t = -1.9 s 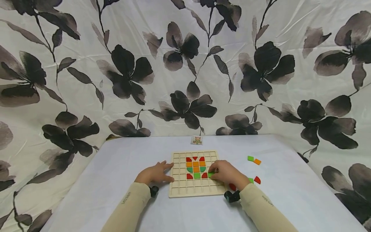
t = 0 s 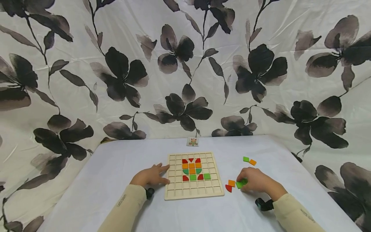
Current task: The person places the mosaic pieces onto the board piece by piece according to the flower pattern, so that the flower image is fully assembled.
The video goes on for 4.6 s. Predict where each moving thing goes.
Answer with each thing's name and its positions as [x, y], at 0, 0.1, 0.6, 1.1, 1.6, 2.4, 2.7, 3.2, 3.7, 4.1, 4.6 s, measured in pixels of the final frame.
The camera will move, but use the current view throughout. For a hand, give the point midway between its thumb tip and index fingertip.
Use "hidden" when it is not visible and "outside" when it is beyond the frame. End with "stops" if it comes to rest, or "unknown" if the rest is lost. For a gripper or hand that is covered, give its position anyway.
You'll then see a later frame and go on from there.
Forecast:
green square tile: [239, 185] [239, 185] [236, 181] [216, 176] [196, 175] [179, 178] stops
right hand: [233, 186] [233, 186] [229, 182] [208, 176] [190, 175] [172, 178] [171, 179] [172, 179] [179, 176] [197, 175] [222, 177]

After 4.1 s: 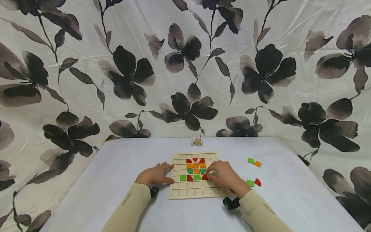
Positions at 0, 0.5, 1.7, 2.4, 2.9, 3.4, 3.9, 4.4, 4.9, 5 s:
green square tile: [250, 183] hidden [249, 183] [230, 179] [212, 179] [199, 183] stops
right hand: [201, 174] [227, 177] [241, 183] [223, 178] [205, 179] [193, 183] [192, 184] [201, 181] [220, 179] [223, 178]

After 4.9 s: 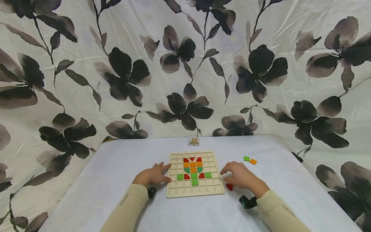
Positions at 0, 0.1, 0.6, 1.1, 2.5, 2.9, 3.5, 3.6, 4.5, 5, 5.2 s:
orange square tile: hidden hidden [232, 182] [232, 181] [212, 179] [204, 182] stops
right hand: [216, 177] [219, 176] [226, 181] [225, 182] [204, 180] [198, 181] [196, 183] [197, 183] [218, 166] [231, 159] [235, 158]

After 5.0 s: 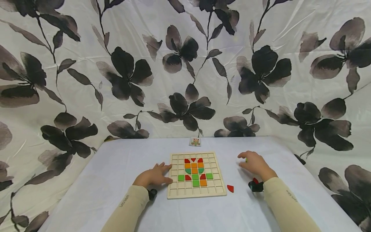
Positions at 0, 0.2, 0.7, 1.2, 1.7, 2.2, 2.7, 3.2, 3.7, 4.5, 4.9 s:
orange square tile: [255, 163] [255, 163] [254, 162] [254, 163] [254, 164] [247, 162] [236, 163] [222, 166] [208, 171] [191, 184] [188, 184]
right hand: [233, 161] [237, 159] [247, 162] [248, 164] [249, 165] [241, 163] [229, 164] [215, 166] [200, 171] [185, 183] [182, 184]

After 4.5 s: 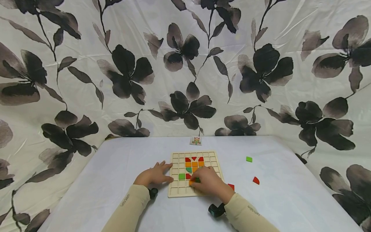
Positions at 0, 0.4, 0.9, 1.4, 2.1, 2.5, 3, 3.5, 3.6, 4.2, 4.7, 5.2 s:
red quarter-circle tile: [232, 187] [232, 187] [232, 187] [232, 187] [232, 187] [232, 187] [230, 186] [227, 179] [224, 179] [212, 181] stops
right hand: [185, 182] [183, 183] [183, 183] [193, 175] [216, 175] [225, 183] [224, 187] [219, 179] [216, 178] [205, 178] stops

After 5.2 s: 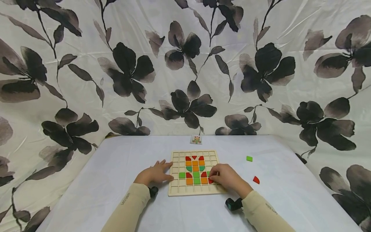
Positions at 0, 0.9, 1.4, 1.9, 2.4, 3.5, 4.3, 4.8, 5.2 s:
red quarter-circle tile: [256, 180] [256, 180] [256, 179] [255, 178] [240, 177] [206, 175] [193, 175] [186, 178] [181, 181]
right hand: [204, 177] [237, 172] [251, 177] [248, 178] [234, 178] [200, 176] [185, 175] [179, 178] [175, 177]

